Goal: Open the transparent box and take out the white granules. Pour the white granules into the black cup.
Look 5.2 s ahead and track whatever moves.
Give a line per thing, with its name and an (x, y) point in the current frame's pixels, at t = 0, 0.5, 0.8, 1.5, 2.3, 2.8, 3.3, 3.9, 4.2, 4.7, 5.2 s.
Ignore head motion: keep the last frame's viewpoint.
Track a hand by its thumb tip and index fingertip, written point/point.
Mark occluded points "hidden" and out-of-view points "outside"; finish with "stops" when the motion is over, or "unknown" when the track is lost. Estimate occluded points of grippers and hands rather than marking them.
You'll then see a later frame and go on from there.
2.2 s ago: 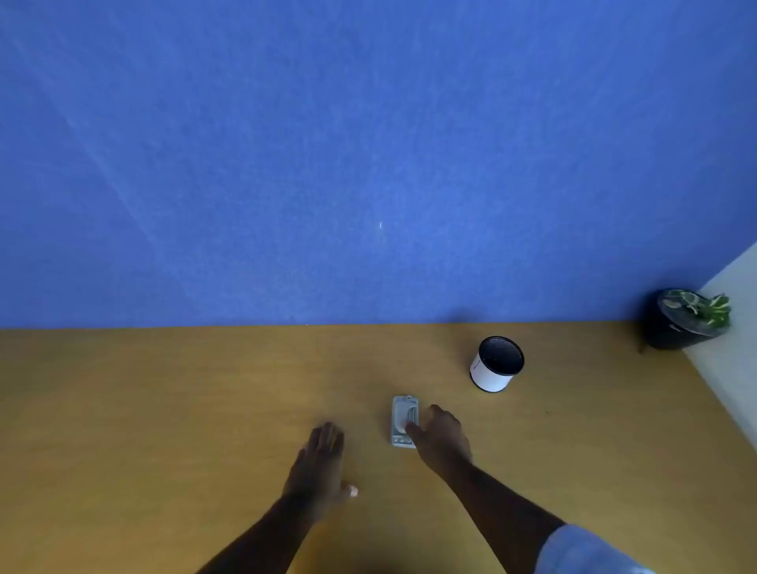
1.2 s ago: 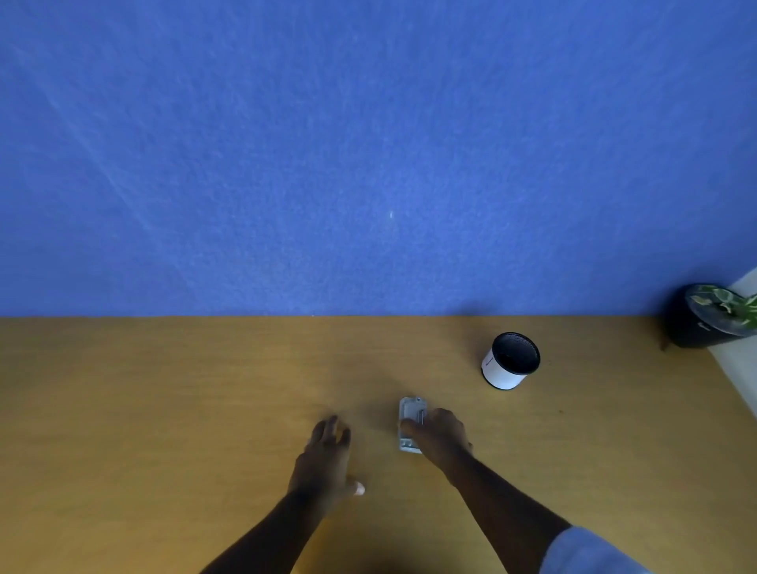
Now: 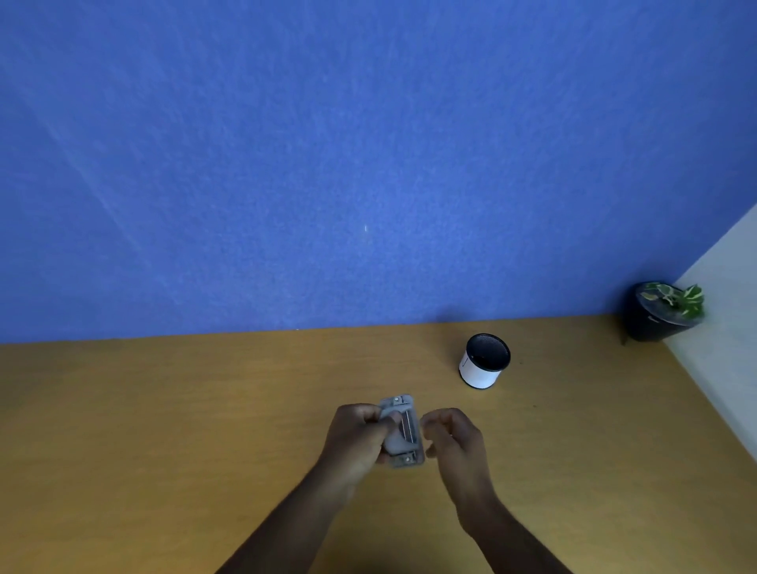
grey metal hole punch: (402, 431) (420, 451) (422, 457) (425, 454) (420, 434) (390, 419) (374, 419) (352, 414) (347, 396) (343, 401) (336, 401)
left hand: (395, 414)/(400, 432) (419, 433)/(418, 441) (421, 440)/(419, 451) (419, 436)/(424, 449) (406, 414)/(416, 412) (394, 388)/(408, 396) (374, 389)/(385, 399) (352, 401)/(344, 411) (341, 406)/(338, 413) (342, 405)/(335, 408) (402, 373)/(404, 382)
right hand: (425, 423)/(421, 429) (429, 404)/(387, 419) (431, 410)/(391, 421) (443, 408)/(398, 428) (449, 401)/(398, 416) (448, 395)/(394, 418) (448, 400)/(397, 421) (459, 402)/(410, 420) (460, 404)/(413, 422) (456, 401)/(410, 420) (467, 395)/(424, 414)

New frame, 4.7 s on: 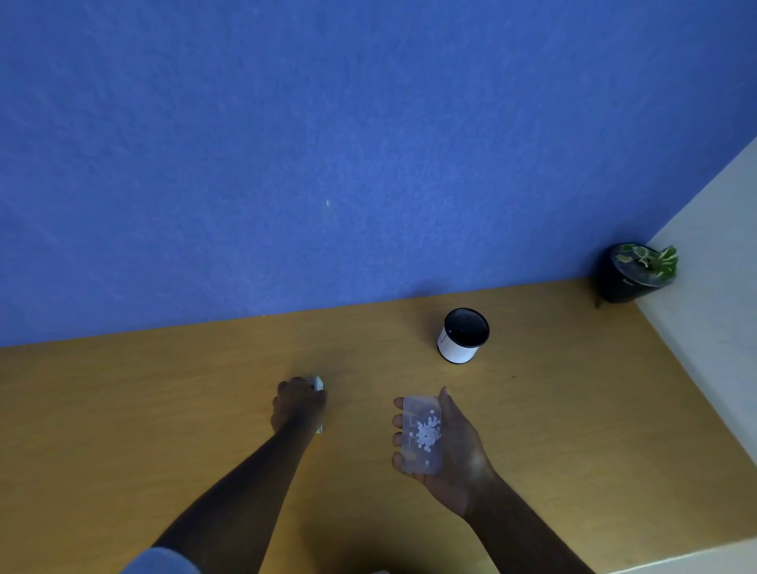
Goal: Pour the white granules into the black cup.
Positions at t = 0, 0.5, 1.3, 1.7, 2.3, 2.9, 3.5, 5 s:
transparent plastic tray: (421, 434) (429, 424) (459, 323) (468, 305) (475, 312) (478, 315) (478, 311) (421, 365)
white granules: (427, 433) (434, 421) (460, 323) (465, 311) (470, 327) (468, 336) (468, 336) hidden
left hand: (317, 393)/(311, 396) (378, 359)/(381, 368) (442, 300)/(448, 304) (457, 285)/(466, 288) (467, 294)/(470, 296) (466, 300)/(470, 304) (465, 300)/(469, 302) (311, 348)/(317, 343)
right hand: (437, 387)/(389, 409) (447, 379)/(404, 403) (490, 329)/(469, 337) (493, 328)/(495, 319) (482, 334)/(489, 314) (475, 338)/(490, 313) (468, 348)/(491, 313) (435, 345)/(400, 355)

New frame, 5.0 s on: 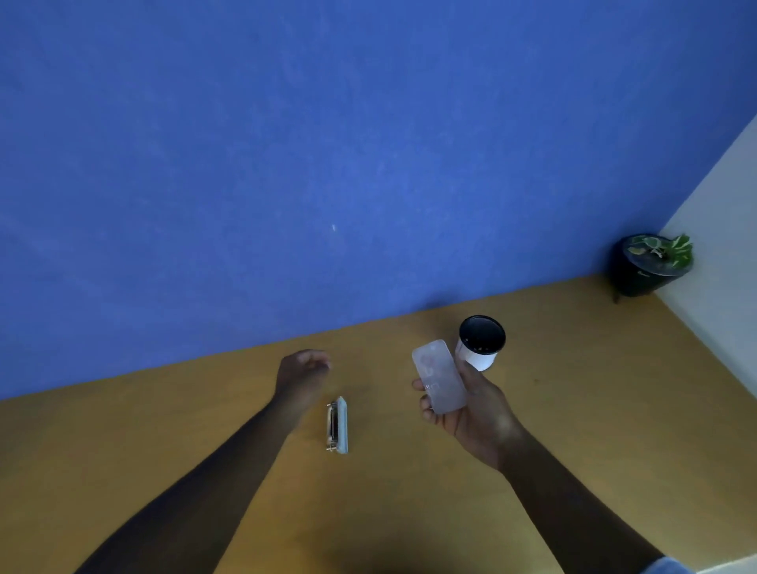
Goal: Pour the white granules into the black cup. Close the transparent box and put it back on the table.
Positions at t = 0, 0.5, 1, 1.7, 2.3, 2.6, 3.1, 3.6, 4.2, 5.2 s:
grey metal hole punch: (338, 425) (337, 426) (336, 427) (369, 417) (415, 427) (414, 426) (417, 427) (398, 422) (398, 414) (394, 422)
transparent plastic tray: (439, 376) (435, 407) (448, 417) (436, 411) (435, 424) (434, 424) hidden hidden hidden hidden
right hand: (451, 356)/(416, 369) (445, 385)/(412, 400) (459, 396)/(423, 411) (448, 394)/(417, 403) (438, 402)/(397, 405) (435, 406)/(396, 403) (434, 403)/(398, 410) (406, 420)/(387, 410) (399, 447)/(394, 400) (422, 418)/(402, 431)

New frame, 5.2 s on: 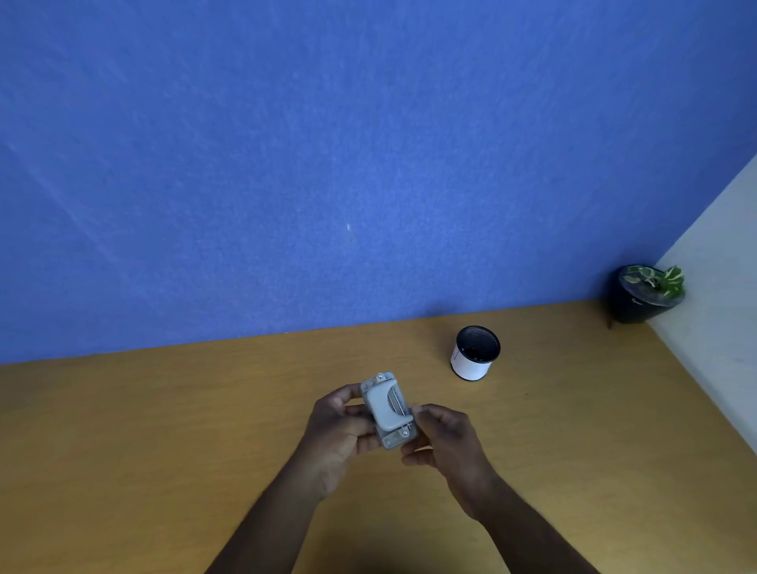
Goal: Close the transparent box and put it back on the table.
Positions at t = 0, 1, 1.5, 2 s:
grey metal hole punch: (389, 409) (394, 436) (410, 423) (433, 415)
left hand: (379, 429)/(382, 397) (386, 456)/(392, 425) (372, 453)/(358, 424) (338, 488)/(333, 417)
right hand: (415, 409)/(395, 420) (383, 448)/(405, 438) (400, 430)/(420, 431) (420, 418)/(440, 421)

